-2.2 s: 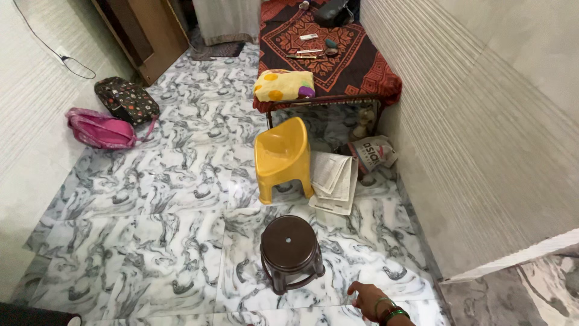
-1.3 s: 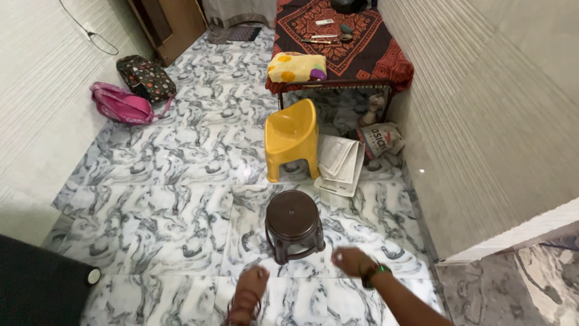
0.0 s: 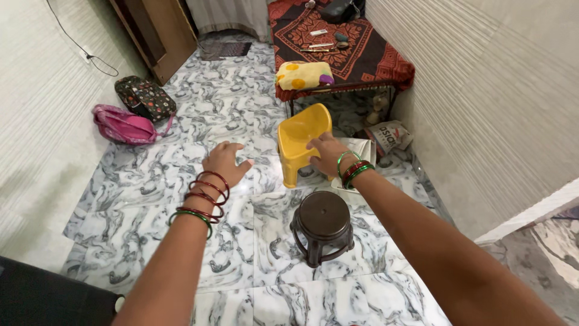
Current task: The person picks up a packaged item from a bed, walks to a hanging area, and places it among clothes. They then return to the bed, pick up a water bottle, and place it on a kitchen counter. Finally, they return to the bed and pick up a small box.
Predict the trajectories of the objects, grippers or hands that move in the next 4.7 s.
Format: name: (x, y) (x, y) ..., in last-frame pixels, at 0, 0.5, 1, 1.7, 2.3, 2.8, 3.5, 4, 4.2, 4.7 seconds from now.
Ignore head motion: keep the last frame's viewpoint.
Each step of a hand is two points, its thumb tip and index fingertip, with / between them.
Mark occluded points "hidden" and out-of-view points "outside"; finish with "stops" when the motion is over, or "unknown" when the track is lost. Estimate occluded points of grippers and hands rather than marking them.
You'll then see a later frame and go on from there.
left hand: (252, 164)/(241, 146) (259, 158)/(248, 145) (268, 132)/(257, 123) (260, 123)/(253, 118) (228, 106)/(224, 102) (224, 89)/(221, 85) (239, 61)/(236, 59) (242, 51)/(239, 49) (241, 42)/(239, 41) (246, 34)/(245, 33)
right hand: (311, 160)/(310, 148) (308, 153)/(306, 142) (301, 125)/(300, 117) (285, 112)/(284, 104) (249, 94)/(251, 87) (245, 80)/(246, 75) (261, 51)/(262, 47) (262, 41)/(263, 37) (261, 33)/(262, 30) (260, 28)/(261, 26)

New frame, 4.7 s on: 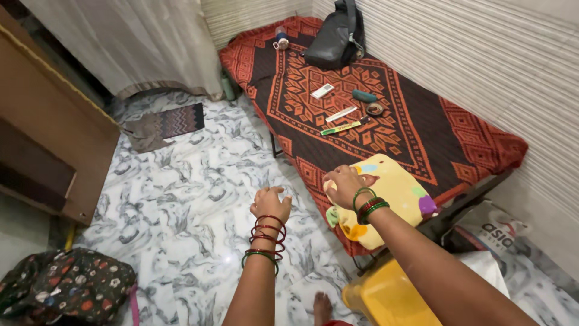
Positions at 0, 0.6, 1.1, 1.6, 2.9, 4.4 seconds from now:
left hand: (289, 198)/(281, 190) (287, 149)/(281, 143) (296, 125)/(290, 120) (290, 104)/(287, 98) (300, 86)/(298, 82) (321, 92)/(323, 91)
right hand: (329, 190)/(325, 181) (314, 140)/(315, 133) (318, 116)/(320, 110) (318, 100)/(321, 93) (321, 86)/(327, 82) (340, 106)/(353, 108)

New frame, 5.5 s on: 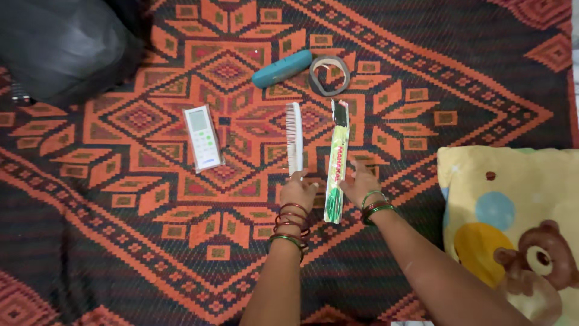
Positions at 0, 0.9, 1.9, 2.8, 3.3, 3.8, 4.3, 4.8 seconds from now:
long yellow-green incense packet: (337, 161) (339, 164) (378, 41) outside outside outside hidden hidden
left hand: (315, 185)/(304, 171) (336, 180)/(329, 175) (342, 95)/(341, 86) (505, 36)/(493, 33) outside outside outside outside
right hand: (341, 183)/(355, 161) (339, 176)/(342, 173) (358, 87)/(352, 86) (544, 37)/(520, 33) outside outside outside outside

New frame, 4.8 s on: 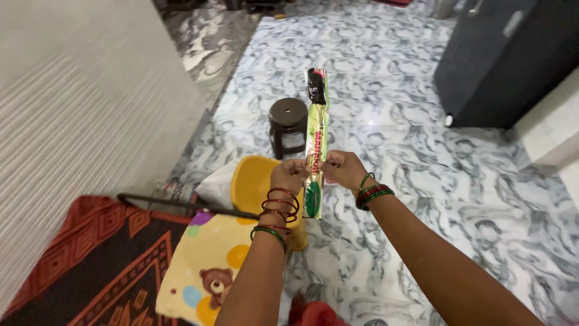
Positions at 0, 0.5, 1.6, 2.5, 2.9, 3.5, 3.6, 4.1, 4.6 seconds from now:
long yellow-green incense packet: (316, 143) (364, 101) (406, 30) outside outside outside outside outside outside
left hand: (311, 168)/(309, 165) (354, 125)/(353, 124) (393, 52)/(392, 51) outside outside outside outside outside outside
right hand: (320, 164)/(317, 163) (362, 118)/(362, 121) (400, 34)/(399, 38) outside outside outside outside outside outside

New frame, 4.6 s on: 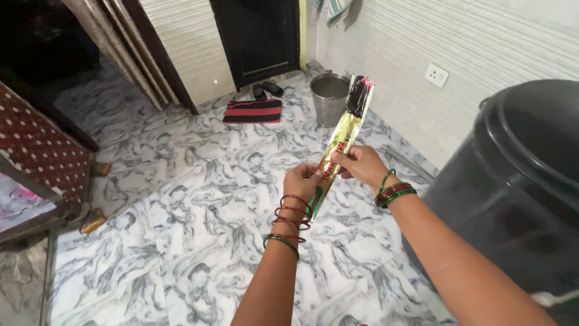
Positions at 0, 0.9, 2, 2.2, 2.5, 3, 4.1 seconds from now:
long yellow-green incense packet: (341, 145) (314, 60) (308, 7) outside outside outside outside
left hand: (320, 172)/(319, 170) (304, 84)/(304, 85) (301, 26)/(302, 28) (302, 19)/(302, 20) (305, 6)/(306, 8) outside outside
right hand: (333, 154)/(334, 163) (309, 59)/(309, 67) (299, 1)/(302, 8) outside/(303, 1) outside outside outside

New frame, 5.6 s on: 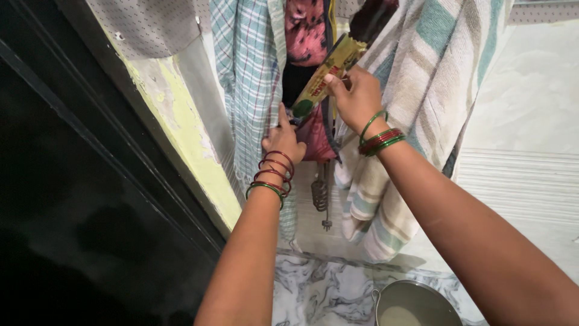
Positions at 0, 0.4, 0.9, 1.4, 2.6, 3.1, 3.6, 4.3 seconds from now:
long yellow-green incense packet: (340, 62) (337, 65) (340, 54) (326, 74) (308, 78) (303, 78) stops
pink and black fabric pocket organizer: (306, 91) (307, 93) (307, 93) (306, 97) (324, 93) (324, 96) (322, 104) (322, 104)
left hand: (301, 147)/(276, 104) (302, 143)/(298, 129) (302, 141)/(302, 131) (311, 140)/(306, 129) (313, 142)/(304, 125) (312, 138)/(301, 124) (337, 156)/(332, 147) (420, 195)/(416, 190)
right hand: (328, 77)/(338, 82) (331, 75)/(340, 81) (332, 65)/(343, 71) (322, 94)/(331, 88) (324, 116)/(328, 109) (335, 131)/(334, 128) (352, 154)/(351, 151) (440, 201)/(434, 197)

